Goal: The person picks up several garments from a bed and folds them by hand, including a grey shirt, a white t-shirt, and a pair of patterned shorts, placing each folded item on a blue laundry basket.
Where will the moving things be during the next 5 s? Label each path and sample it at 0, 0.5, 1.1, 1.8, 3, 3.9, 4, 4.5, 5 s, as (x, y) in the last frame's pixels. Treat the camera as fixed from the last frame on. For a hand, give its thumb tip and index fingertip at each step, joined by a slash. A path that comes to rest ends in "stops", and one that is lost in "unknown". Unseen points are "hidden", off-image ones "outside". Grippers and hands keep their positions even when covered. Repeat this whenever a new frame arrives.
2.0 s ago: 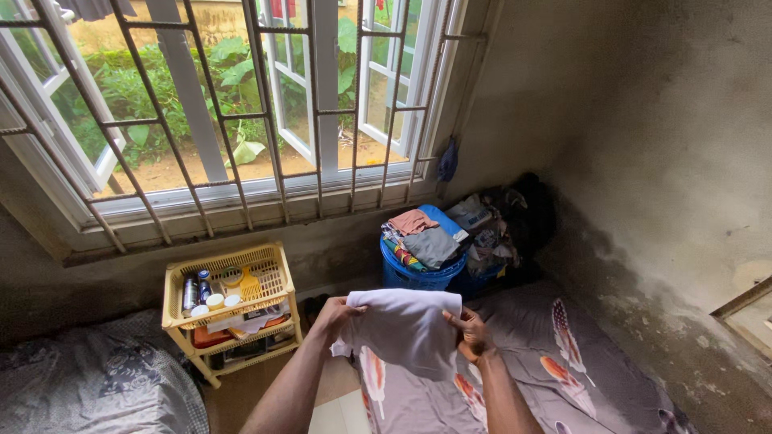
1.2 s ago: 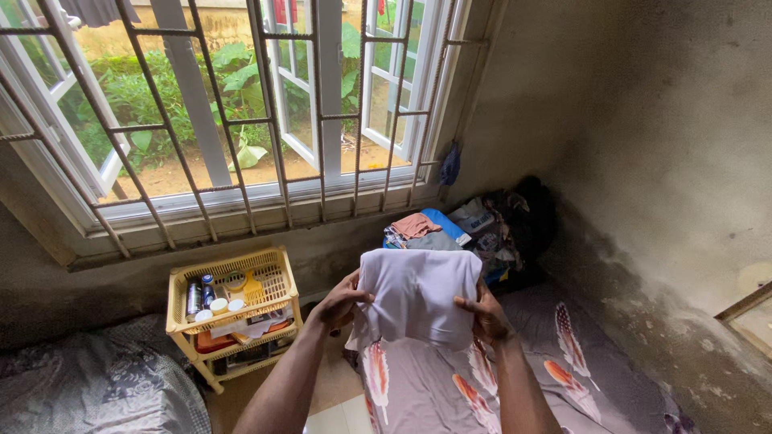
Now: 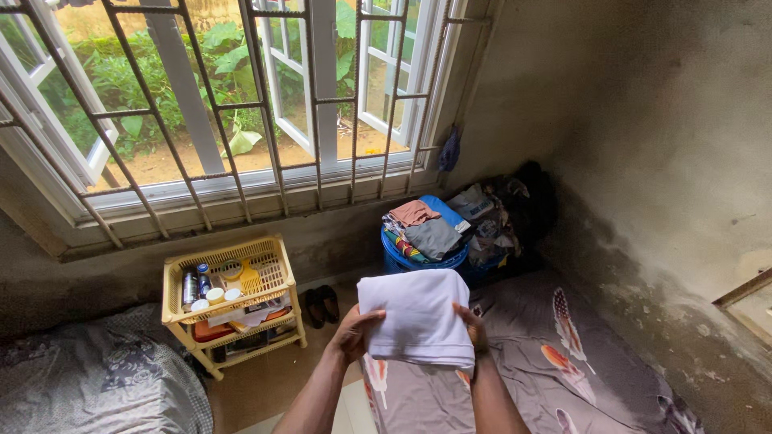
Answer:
white t-shirt: (416, 316) (394, 326) (399, 325) (399, 286) (413, 248) (446, 225) (451, 223) (445, 231) (440, 229)
left hand: (384, 313)/(390, 300) (363, 322)/(362, 306) (369, 323)/(369, 311) (363, 279)/(367, 259) (387, 218)/(390, 215) (441, 191)/(452, 187) (446, 191)/(458, 188) (452, 200)/(446, 202) (443, 204)/(440, 202)
right hand: (458, 305)/(439, 298) (431, 310)/(428, 301) (437, 307)/(434, 294) (434, 273)/(433, 256) (440, 244)/(447, 239) (454, 224)/(469, 228) (456, 222)/(471, 228) (442, 248)/(437, 250) (443, 238)/(440, 243)

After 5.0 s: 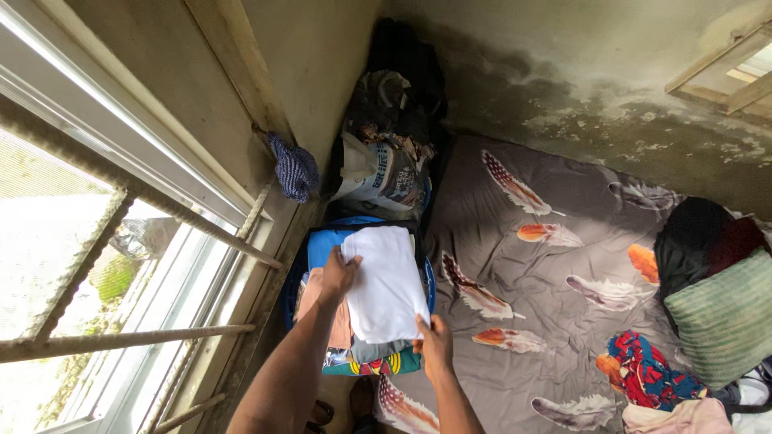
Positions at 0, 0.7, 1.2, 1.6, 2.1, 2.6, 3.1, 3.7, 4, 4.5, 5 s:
left hand: (362, 256)/(349, 247) (383, 322)/(365, 289) (383, 345)/(354, 315) (392, 387)/(357, 360) outside/(376, 429) outside outside outside outside outside outside
right hand: (416, 317)/(417, 324) (388, 317)/(400, 289) (396, 333)/(406, 300) (408, 367)/(414, 330) (431, 431)/(435, 385) outside outside outside outside outside outside

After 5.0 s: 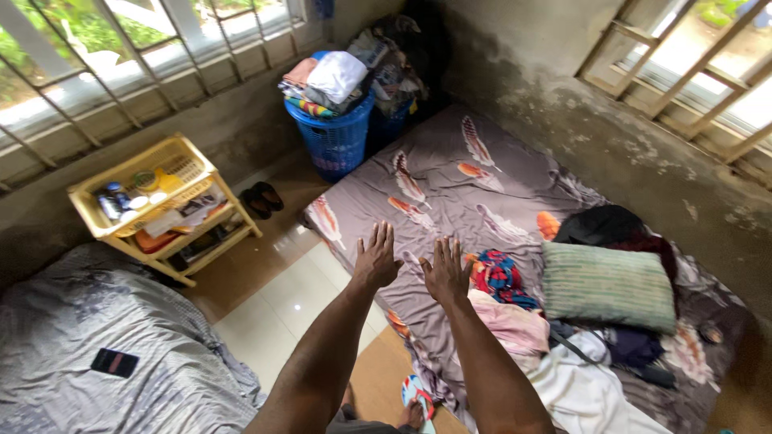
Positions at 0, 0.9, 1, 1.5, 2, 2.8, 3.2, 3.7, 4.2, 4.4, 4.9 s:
red and blue patterned cloth: (497, 276) (497, 276) (497, 276) (497, 276) (497, 276) (497, 276) (478, 263) (505, 239) (542, 239) (556, 223) (522, 172)
left hand: (402, 263)/(387, 225) (485, 296)/(483, 257) (489, 294)/(488, 256) (484, 296)/(488, 262) (480, 315)/(480, 284) (459, 296)/(451, 280) (457, 292)/(452, 272) (497, 255)/(496, 248) (530, 184)/(533, 180) (536, 139)/(539, 135) (537, 19)/(540, 1)
right hand: (420, 259)/(439, 240) (507, 297)/(530, 286) (512, 297)/(535, 288) (519, 305)/(541, 300) (499, 317)/(513, 309) (469, 286)/(482, 282) (462, 282)/(468, 281) (506, 251)/(505, 244) (542, 205)/(535, 210) (566, 160)/(556, 169) (555, 79)/(543, 83)

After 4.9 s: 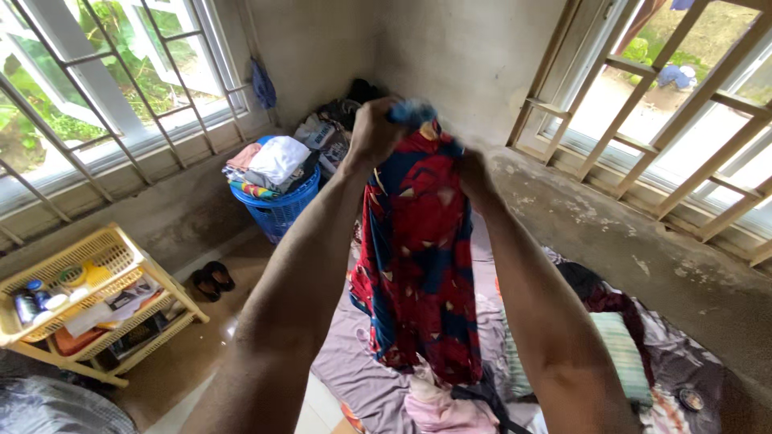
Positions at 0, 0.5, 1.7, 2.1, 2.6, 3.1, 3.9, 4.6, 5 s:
red and blue patterned cloth: (416, 251) (351, 226) (320, 223) (346, 203) (360, 251) (344, 263) (328, 228) (311, 222) (313, 216)
left hand: (397, 116)/(399, 101) (317, 217)/(316, 215) (291, 191)/(290, 172) (318, 300)/(324, 301) (365, 249)/(365, 233) (366, 160)/(377, 153) (286, 196)/(293, 198) (312, 299)/(319, 268) (279, 259)/(287, 260)
right hand: (445, 160)/(437, 163) (405, 96)/(404, 100) (350, 147)/(339, 144) (376, 74)/(354, 79) (384, 169)/(378, 171) (361, 199)/(360, 188) (374, 157)/(370, 146) (334, 134)/(323, 129) (397, 103)/(381, 99)

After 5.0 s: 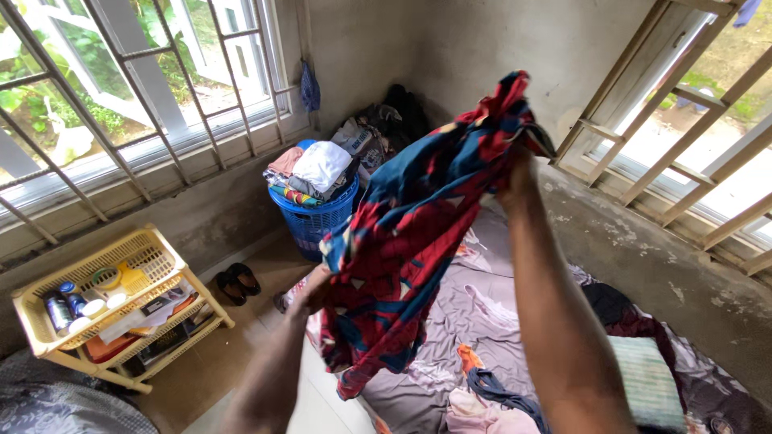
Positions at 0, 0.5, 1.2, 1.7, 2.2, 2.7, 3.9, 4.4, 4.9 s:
red and blue patterned cloth: (404, 241) (399, 277) (429, 285) (417, 264) (423, 271) (395, 267) (334, 268) (319, 293) (301, 290)
left hand: (350, 279)/(356, 280) (295, 249)/(314, 247) (232, 257)/(228, 267) (235, 236)/(239, 243) (259, 202)/(256, 207) (205, 228)/(200, 226) (98, 249)/(93, 253) (253, 218)/(258, 218) (286, 223)/(286, 225)
right hand: (517, 131)/(495, 124) (503, 155)/(503, 156) (602, 154)/(584, 152) (586, 143)/(569, 143) (561, 162)/(557, 169) (526, 137)/(525, 136) (478, 173)/(504, 154) (346, 195)/(357, 188) (294, 217)/(292, 225)

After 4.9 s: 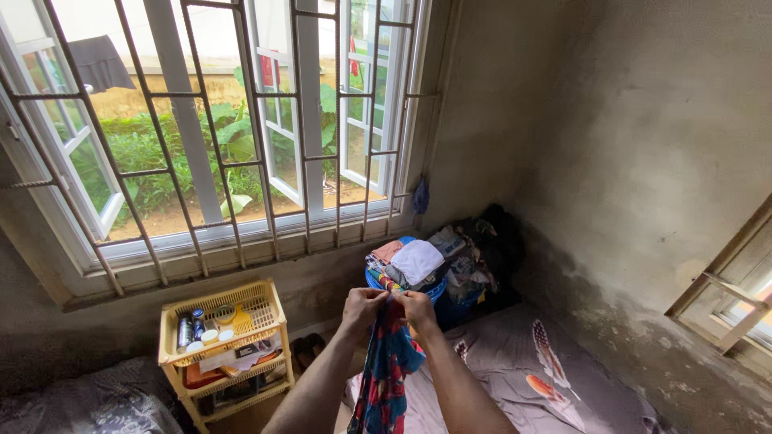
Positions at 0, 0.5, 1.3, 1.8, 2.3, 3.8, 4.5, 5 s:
red and blue patterned cloth: (386, 359) (380, 351) (357, 306) (392, 298) (387, 334) (404, 314) (387, 297) (392, 279)
left hand: (390, 294)/(388, 297) (372, 266)/(376, 262) (274, 213)/(276, 212) (288, 227)/(295, 228) (366, 269)/(370, 276) (369, 240)/(371, 235) (393, 225)/(397, 208) (371, 182)/(408, 177)
right hand: (395, 292)/(392, 298) (391, 322)/(392, 308) (463, 243)/(463, 243) (479, 225)/(485, 227) (417, 274)/(417, 275) (445, 238)/(448, 238) (428, 222)/(406, 224) (444, 280)/(402, 281)

